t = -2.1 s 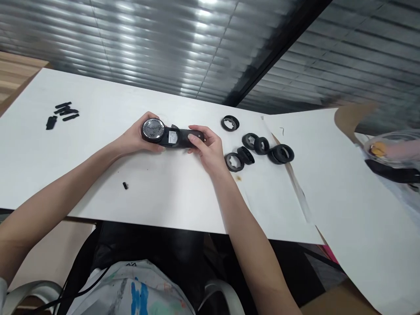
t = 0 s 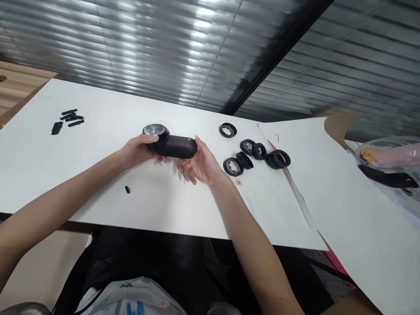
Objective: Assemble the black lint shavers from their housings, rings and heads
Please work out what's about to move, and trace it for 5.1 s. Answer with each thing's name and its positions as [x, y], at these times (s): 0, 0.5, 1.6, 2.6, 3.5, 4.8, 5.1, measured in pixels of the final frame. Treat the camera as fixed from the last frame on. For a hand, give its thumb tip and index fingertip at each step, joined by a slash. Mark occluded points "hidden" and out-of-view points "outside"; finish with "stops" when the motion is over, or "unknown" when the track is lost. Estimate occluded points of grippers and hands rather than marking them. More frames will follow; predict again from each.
black lint shaver body with silver head: [165, 144] [169, 148] [170, 148] [170, 147] [169, 148] [173, 146] [176, 147]
left hand: [159, 138]/[168, 136] [160, 130]/[172, 140] [164, 136]/[170, 140] [164, 135]/[170, 139] [168, 135]/[169, 139] [174, 145]/[176, 137] [178, 155]/[178, 143]
right hand: [190, 133]/[174, 153] [190, 137]/[179, 157] [196, 135]/[184, 154] [197, 135]/[185, 153] [193, 138]/[183, 154] [193, 141]/[186, 135] [186, 143]/[186, 137]

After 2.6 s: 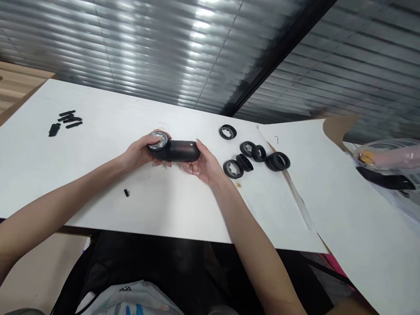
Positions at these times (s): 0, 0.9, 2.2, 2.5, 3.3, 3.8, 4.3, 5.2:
black lint shaver body with silver head: [169, 149] [168, 150] [173, 148] [176, 149] [176, 155] [174, 151] stops
black battery cover: hidden hidden hidden [194, 147] [195, 152] [194, 151] stops
left hand: [163, 137]/[169, 140] [167, 137]/[168, 141] [173, 147]/[176, 138] [178, 157]/[177, 145] [173, 140]/[178, 148] [171, 136]/[173, 138] [179, 157]/[175, 145] [175, 153]/[177, 144]
right hand: [197, 137]/[185, 155] [193, 140]/[183, 156] [193, 143]/[186, 136] [186, 145]/[186, 139] [179, 151]/[191, 150] [184, 142]/[186, 145] [178, 150]/[181, 143] [182, 147]/[182, 144]

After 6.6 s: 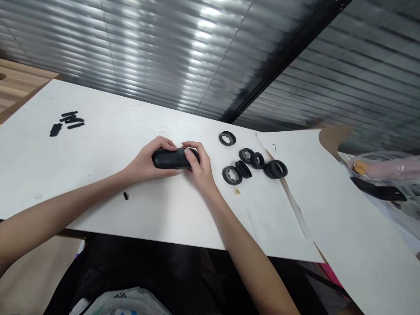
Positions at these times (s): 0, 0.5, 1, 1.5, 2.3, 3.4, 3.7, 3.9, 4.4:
black battery cover: [190, 156] [192, 154] [193, 153] [197, 152] [211, 147] [207, 151] [206, 151] [201, 155] [200, 154]
left hand: [180, 170]/[173, 152] [176, 171]/[184, 153] [175, 170]/[184, 150] [176, 169]/[184, 149] [177, 171]/[185, 151] [176, 168]/[182, 149] [177, 170]/[184, 150] [177, 173]/[185, 151] [179, 171]/[183, 147]
right hand: [187, 148]/[183, 147] [178, 152]/[187, 155] [183, 148]/[189, 155] [189, 144]/[196, 154] [208, 136]/[213, 148] [196, 144]/[203, 146] [200, 142]/[203, 143] [195, 144]/[196, 147] [195, 145]/[196, 148]

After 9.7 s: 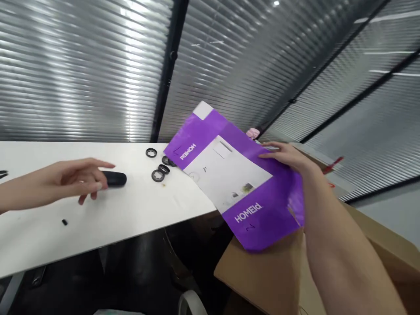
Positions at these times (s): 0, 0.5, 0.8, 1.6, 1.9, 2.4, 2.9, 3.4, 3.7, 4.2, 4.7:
black lint shaver body with silver head: [112, 179] [112, 179] [111, 177] [109, 171] [107, 172] [118, 162] [115, 166] [110, 166] stops
left hand: [102, 175]/[113, 161] [79, 190]/[80, 178] [102, 189]/[107, 167] [109, 173]/[109, 170] [108, 174]/[107, 165] [100, 169]/[98, 160] [101, 168]/[102, 165] [97, 163]/[102, 167] [95, 162]/[98, 170] [97, 165]/[104, 169] [99, 166]/[104, 171]

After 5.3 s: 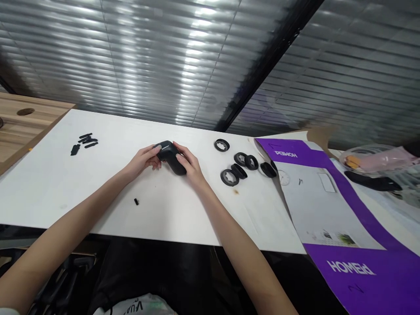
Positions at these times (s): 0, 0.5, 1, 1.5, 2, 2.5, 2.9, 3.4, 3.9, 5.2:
black lint shaver body with silver head: [170, 155] [175, 151] [170, 162] [150, 152] [154, 157] [157, 166] [162, 166] [161, 165] [162, 167] [155, 164]
dark translucent lint container: hidden [180, 164] [177, 175] hidden hidden hidden hidden hidden hidden hidden
black battery cover: [179, 166] [169, 164] [159, 163] [151, 161] [151, 166] [153, 175] [158, 177] [158, 176] [159, 177] [150, 170]
black plastic ring: [239, 171] [239, 171] [239, 171] [239, 171] [228, 168] [168, 153] [171, 151] [169, 152] [173, 153] [164, 155]
left hand: [163, 147]/[162, 156] [154, 139]/[165, 150] [173, 171]/[172, 154] [155, 140]/[154, 146] [159, 141]/[159, 148] [164, 147]/[165, 155] [168, 145]/[171, 143] [166, 144]/[169, 146] [167, 144]/[170, 142] [162, 141]/[168, 152]
right hand: [177, 152]/[171, 145] [178, 150]/[176, 144] [176, 151]/[168, 145] [243, 160]/[243, 161] [222, 174]/[227, 177] [166, 146]/[164, 145] [163, 130]/[164, 143] [164, 141]/[156, 145] [167, 142]/[156, 140] [162, 146]/[159, 139]

